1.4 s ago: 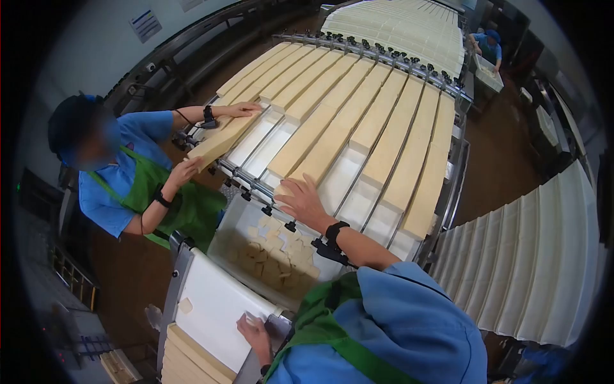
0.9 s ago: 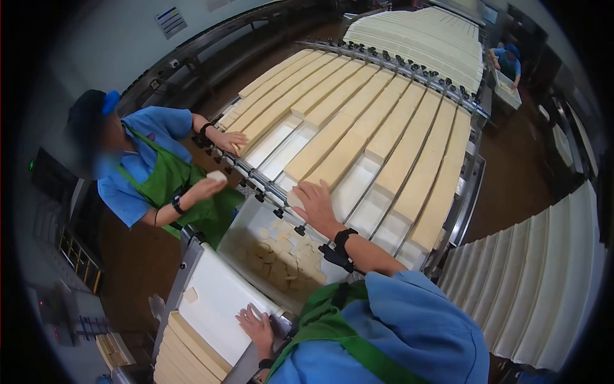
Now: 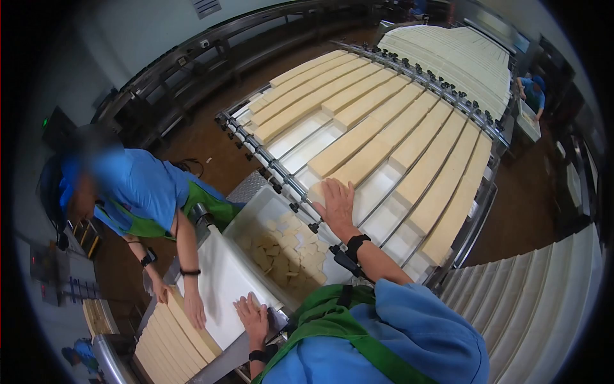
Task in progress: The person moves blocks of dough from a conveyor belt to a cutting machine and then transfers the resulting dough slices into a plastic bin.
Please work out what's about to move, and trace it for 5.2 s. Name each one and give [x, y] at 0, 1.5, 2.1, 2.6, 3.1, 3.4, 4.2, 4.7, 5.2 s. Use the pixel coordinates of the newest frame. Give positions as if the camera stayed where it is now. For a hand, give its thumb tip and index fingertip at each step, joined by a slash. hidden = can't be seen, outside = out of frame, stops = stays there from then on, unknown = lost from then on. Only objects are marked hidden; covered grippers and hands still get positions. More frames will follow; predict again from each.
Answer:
long sliced dough block 1: hidden [180, 329] [176, 328] [181, 328] [205, 304] [209, 301] [364, 198] [370, 186] [375, 185]
left hand: [264, 306]/[249, 294] [218, 344]/[208, 350] [206, 345]/[194, 355] [208, 345]/[194, 352] [215, 333]/[197, 327] [221, 328]/[203, 323] [346, 226]/[332, 205] [335, 220]/[325, 203] [223, 306]/[208, 302]
right hand: [315, 204]/[323, 183] [279, 216]/[269, 198] [170, 303]/[162, 297] [171, 305]/[166, 295] [206, 273]/[210, 260] [212, 272]/[219, 258] [380, 169]/[392, 167] [342, 219]/[346, 194] [268, 239]/[259, 223]

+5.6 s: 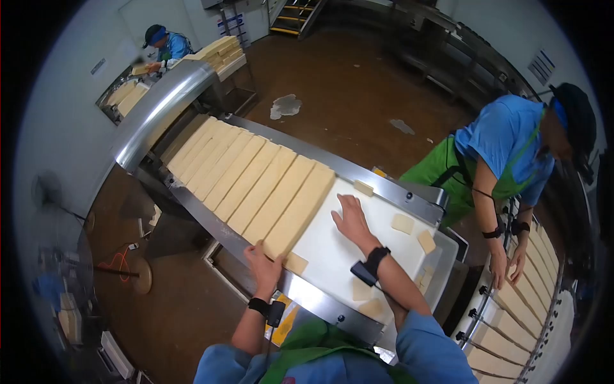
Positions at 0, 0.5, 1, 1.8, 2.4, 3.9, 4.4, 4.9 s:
long sliced dough block 2: [299, 211] [306, 217] [359, 256] [452, 368] [463, 380] outside outside outside
left hand: [281, 256]/[260, 240] [292, 254]/[270, 236] [323, 266]/[323, 237] [438, 377]/[460, 360] [457, 381]/[474, 371] [390, 321]/[394, 317] [388, 333]/[388, 330] [377, 334]/[376, 335]
right hand: [334, 213]/[339, 195] [315, 181]/[325, 172] [399, 242]/[417, 242] [481, 379]/[482, 380] [461, 378]/[473, 377] [447, 379]/[455, 376] [447, 377]/[456, 375] [448, 377]/[461, 374]

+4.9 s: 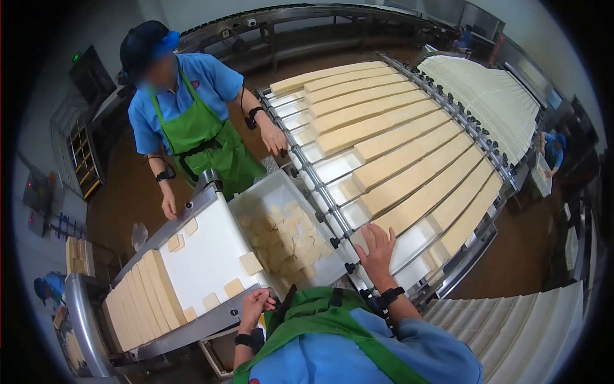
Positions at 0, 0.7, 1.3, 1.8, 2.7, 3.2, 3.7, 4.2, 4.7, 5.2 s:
long sliced dough block 3: [167, 288] [167, 288] [167, 288] [167, 288] [167, 288] [160, 282] [165, 284] [186, 266] [211, 254] [388, 258]
left hand: [266, 292]/[271, 293] [265, 291]/[270, 292] [265, 291]/[270, 292] [264, 290]/[269, 293] [222, 313]/[221, 307] [192, 309]/[176, 315] [193, 307]/[176, 311] [198, 296]/[180, 289] [212, 292]/[196, 278] [349, 295]/[347, 262]
right hand: [356, 247]/[359, 233] [358, 246]/[370, 232] [356, 246]/[363, 231] [356, 204]/[359, 184] [367, 204]/[374, 178] [186, 254]/[177, 244] [163, 254]/[159, 244] [197, 227]/[203, 217] [230, 233]/[238, 218] [430, 227]/[435, 223]

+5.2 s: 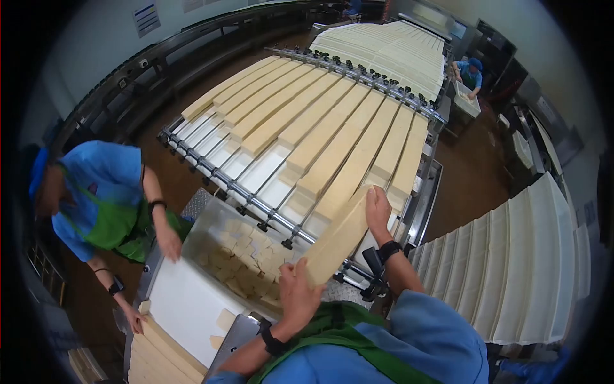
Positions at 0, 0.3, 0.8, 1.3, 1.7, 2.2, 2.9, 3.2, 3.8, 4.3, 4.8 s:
long sliced dough block 3: [340, 237] [354, 228] [365, 213] [355, 215] [348, 213] [348, 213] [348, 213] [348, 213] [348, 213] hidden hidden
long sliced dough block 4: [173, 357] [173, 357] [173, 357] [173, 357] [173, 357] [179, 340] [185, 334] [195, 316] [231, 280] [374, 248] [378, 243]
small square dough slice: hidden hidden hidden [335, 254] [223, 305] hidden hidden hidden hidden hidden hidden
left hand: [321, 287]/[303, 259] [336, 261]/[325, 240] [347, 243]/[333, 225] [331, 255]/[324, 233] [230, 303]/[211, 294] [200, 369]/[190, 381] [196, 362]/[183, 372] [196, 354]/[177, 353] [213, 320]/[192, 309] [352, 290]/[347, 265] [357, 280]/[349, 262]
right hand: [369, 191]/[373, 186] [361, 187]/[370, 186] [365, 199]/[373, 184] [343, 248]/[342, 220] [296, 251]/[287, 229] [158, 336]/[146, 328] [148, 320]/[145, 309] [174, 288]/[173, 272] [235, 255]/[245, 237] [397, 199]/[397, 198] [396, 191]/[396, 185]

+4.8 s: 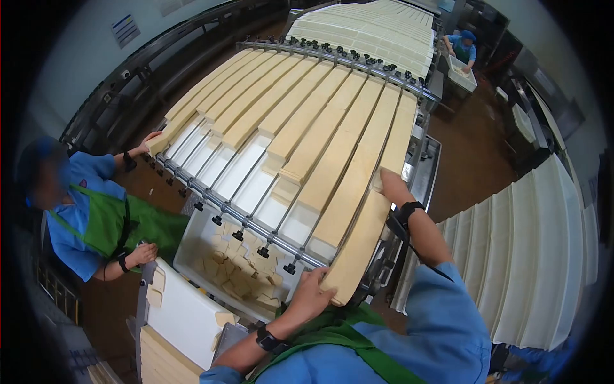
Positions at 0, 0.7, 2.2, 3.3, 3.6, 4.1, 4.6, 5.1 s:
long sliced dough block 4: [360, 246] [370, 229] hidden [342, 211] [342, 211] [342, 211] [342, 211] hidden
long sliced dough block 5: [174, 351] [174, 351] [175, 342] [186, 323] [185, 313] [215, 190] [235, 164] [226, 168]
left hand: [335, 290]/[326, 270] [353, 265]/[336, 246] [200, 367]/[191, 378] [203, 351]/[182, 354] [202, 340]/[183, 343] [205, 229]/[182, 211] [210, 188]/[193, 181] [200, 207]/[188, 200]
right hand: [382, 183]/[381, 176] [398, 189]/[405, 175] [156, 334]/[145, 327] [160, 295]/[164, 283] [169, 286]/[169, 270] [231, 145]/[238, 133] [247, 153]/[254, 134] [227, 183]/[220, 164]

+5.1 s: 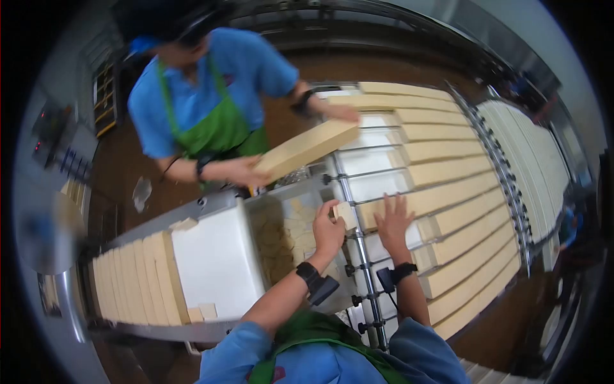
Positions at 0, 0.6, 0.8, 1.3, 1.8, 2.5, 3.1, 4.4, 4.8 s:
long sliced dough block 5: [392, 209] [411, 209] stops
long sliced dough block 6: [168, 278] [192, 275] [197, 277] [209, 272] [232, 255] [254, 258] [378, 239] [399, 233] [399, 233]
small square dough slice: hidden hidden hidden hidden hidden hidden hidden [365, 247] [295, 253]
left hand: [342, 218]/[336, 200] [186, 317]/[170, 319] [187, 315]/[169, 314] [188, 313]/[169, 312] [194, 303]/[175, 293] [226, 292]/[207, 273] [362, 267]/[364, 236] [359, 247]/[366, 227] [302, 261]/[294, 243]
right hand: [376, 215]/[384, 194] [306, 206]/[306, 185] [191, 249]/[184, 236] [164, 247]/[166, 236] [204, 238]/[213, 224] [266, 244]/[282, 233] [422, 219]/[430, 223] [373, 251]/[379, 228] [367, 253]/[368, 247]

